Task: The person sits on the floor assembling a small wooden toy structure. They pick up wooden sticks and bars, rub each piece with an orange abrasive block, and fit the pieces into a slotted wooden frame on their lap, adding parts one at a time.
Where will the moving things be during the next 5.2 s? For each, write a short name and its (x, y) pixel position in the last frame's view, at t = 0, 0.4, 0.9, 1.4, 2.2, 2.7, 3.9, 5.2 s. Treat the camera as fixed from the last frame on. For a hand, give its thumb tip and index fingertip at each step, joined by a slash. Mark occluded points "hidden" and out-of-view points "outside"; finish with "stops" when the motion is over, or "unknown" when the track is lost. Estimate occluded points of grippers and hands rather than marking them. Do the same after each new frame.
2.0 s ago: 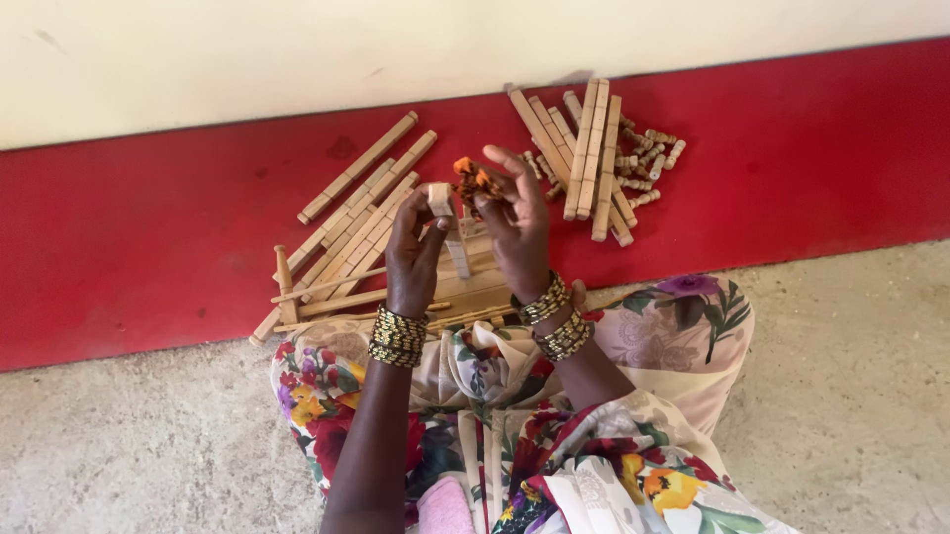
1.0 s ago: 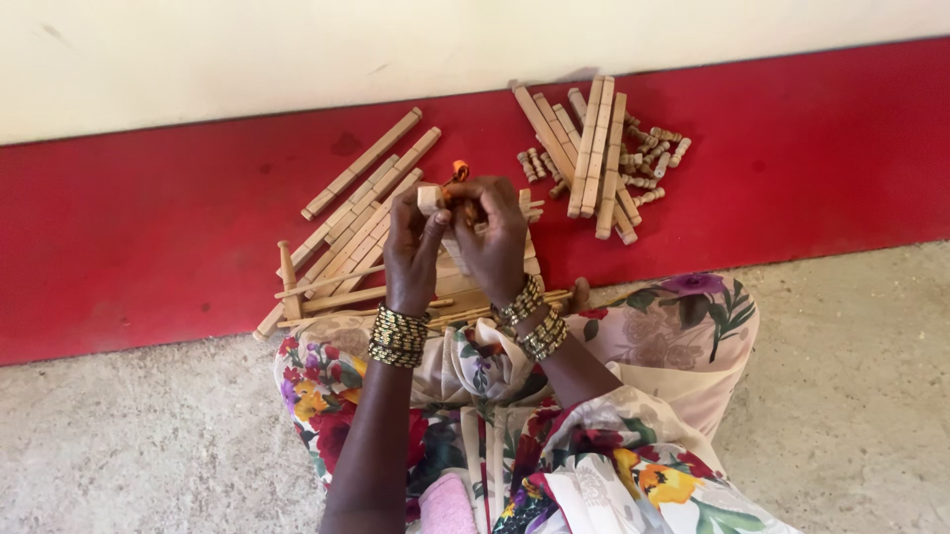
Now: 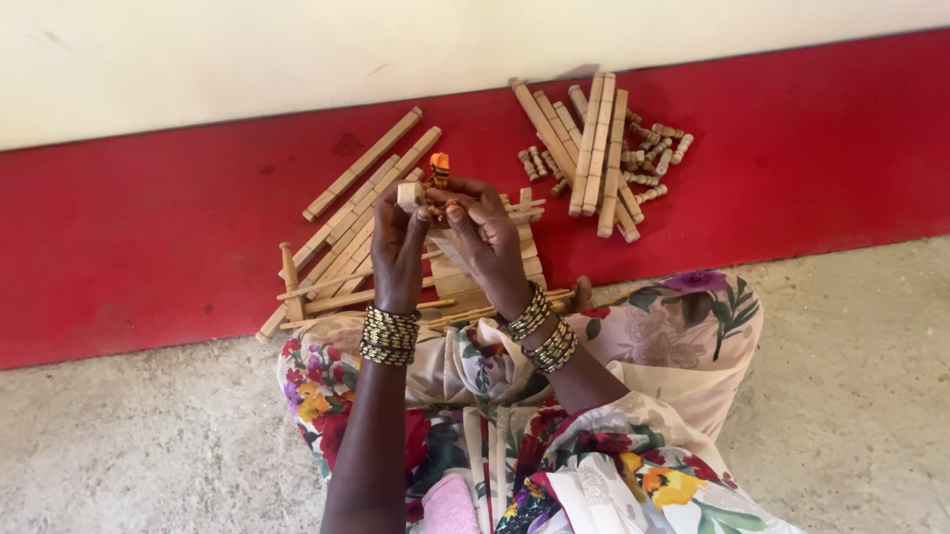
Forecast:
long grooved square wooden bar: (439, 237) (448, 243) (445, 239) (440, 237) (459, 246) (455, 252) (465, 231) (467, 239)
orange and black abrasive wad: (439, 178) (446, 198) (454, 217) (491, 258) (459, 209) (460, 230) (458, 180) (455, 196)
left hand: (420, 210)/(412, 183) (428, 214)/(423, 183) (424, 214)/(426, 184) (414, 220)/(397, 190) (441, 220)/(426, 193) (441, 232)/(437, 205) (462, 216)/(444, 188) (474, 223)/(476, 204)
right hand: (449, 212)/(436, 196) (446, 212)/(446, 192) (451, 231)/(452, 208) (484, 259)/(482, 247) (462, 227)/(459, 200) (458, 236)/(456, 218) (466, 197)/(463, 169) (454, 214)/(453, 185)

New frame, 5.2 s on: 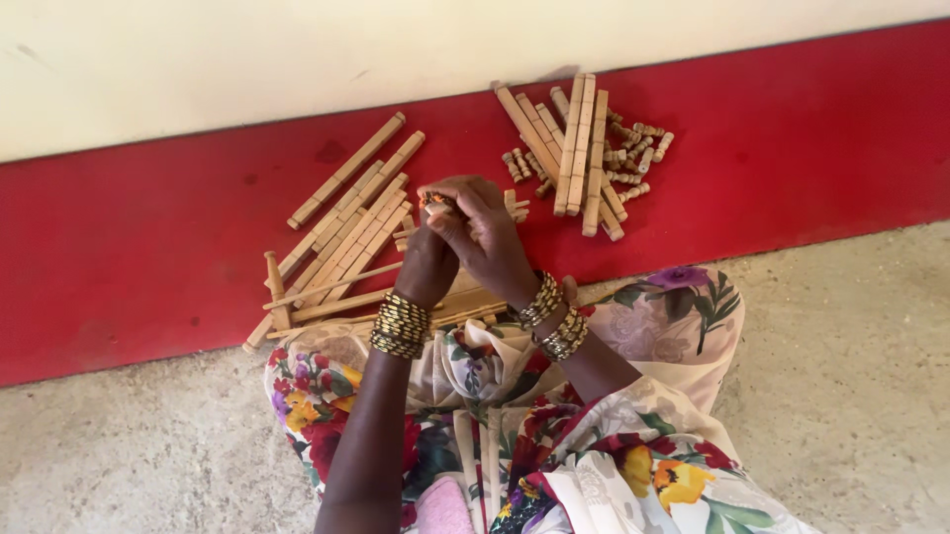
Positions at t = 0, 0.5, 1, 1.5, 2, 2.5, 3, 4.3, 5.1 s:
long grooved square wooden bar: (453, 242) (459, 239) (457, 236) (455, 233) (445, 239) (443, 232) (434, 232) (437, 236) (431, 229)
orange and black abrasive wad: (438, 200) (468, 204) (465, 211) (461, 218) (432, 205) (452, 218) (475, 250) (431, 208) (453, 238)
left hand: (459, 226)/(461, 207) (444, 229)/(421, 193) (424, 210)/(412, 183) (423, 213)/(414, 182) (427, 212)/(419, 188) (419, 211)/(403, 188) (398, 206)/(384, 186) (420, 214)/(392, 190) (410, 221)/(406, 214)
right hand: (437, 218)/(436, 189) (459, 223)/(464, 209) (468, 219)/(456, 201) (473, 207)/(461, 198) (441, 213)/(437, 181) (455, 214)/(452, 194) (472, 245)/(460, 227) (443, 227)/(435, 211) (450, 228)/(442, 215)

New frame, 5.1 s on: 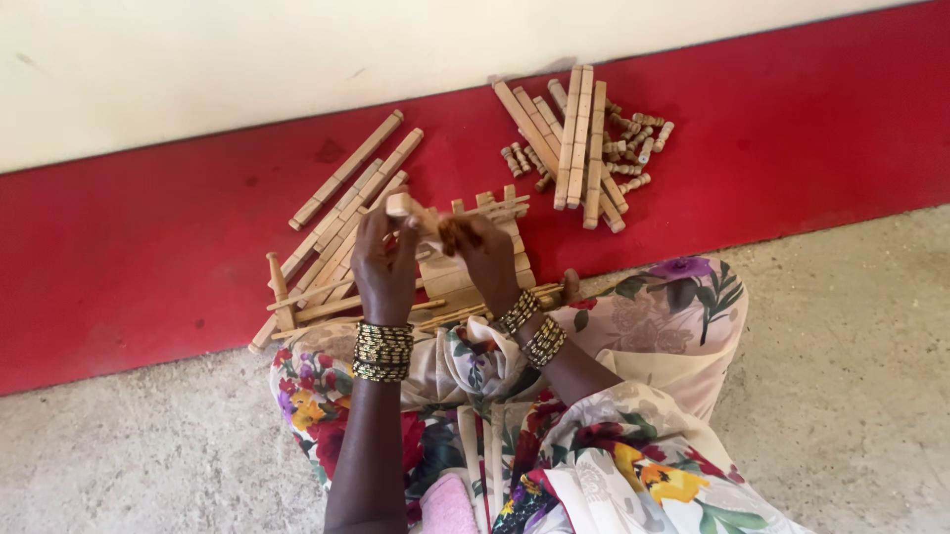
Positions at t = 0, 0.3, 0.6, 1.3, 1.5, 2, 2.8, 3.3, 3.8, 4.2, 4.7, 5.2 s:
long grooved square wooden bar: (432, 225) (440, 224) (394, 193) (411, 151) (429, 150) (467, 165) (462, 153) (462, 143) (477, 172) (474, 195) (464, 205) (467, 187)
orange and black abrasive wad: (454, 234) (456, 241) (442, 223) (464, 189) (470, 192) (476, 213) (457, 162) (469, 153) (475, 174) (466, 192) (471, 209) (468, 220)
left hand: (411, 219)/(406, 211) (435, 224)/(429, 227) (396, 195)/(392, 177) (443, 198)/(451, 184) (451, 191)/(461, 193) (462, 202)/(479, 210) (451, 182)/(459, 171) (445, 158)/(467, 157) (464, 173)/(478, 175) (460, 197)/(479, 201) (455, 215)/(475, 229) (449, 220)/(473, 228)
right hand: (451, 224)/(443, 212) (452, 232)/(447, 210) (447, 229)/(441, 193) (464, 210)/(454, 185) (484, 205)/(474, 185) (482, 230)/(483, 219) (468, 160)/(469, 155) (458, 177)/(456, 166) (474, 182)/(472, 173) (473, 199)/(470, 188) (467, 214)/(472, 208) (470, 226)/(456, 214)

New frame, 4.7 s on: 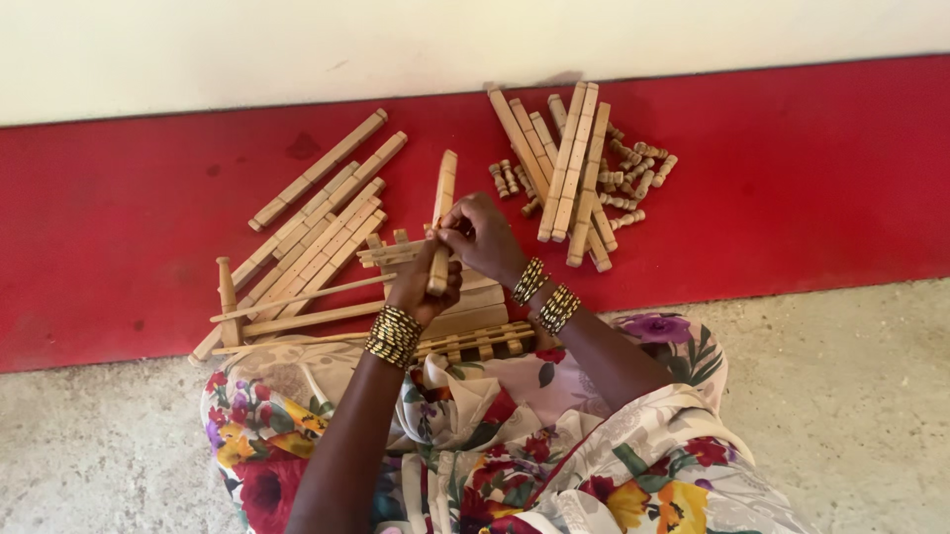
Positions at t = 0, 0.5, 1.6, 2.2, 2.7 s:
long grooved square wooden bar: (442, 221) (448, 202) (454, 209) (469, 207) (469, 210)
orange and black abrasive wad: (450, 227) (445, 239) (444, 229) (465, 218) (438, 252)
left hand: (432, 232)/(452, 247) (425, 236)/(451, 246) (420, 250)/(451, 265) (439, 256)/(447, 262) (429, 251)/(452, 271)
right hand: (444, 232)/(450, 226) (447, 245)/(432, 232) (444, 233)/(437, 225) (452, 216)/(452, 203) (436, 253)/(426, 247)

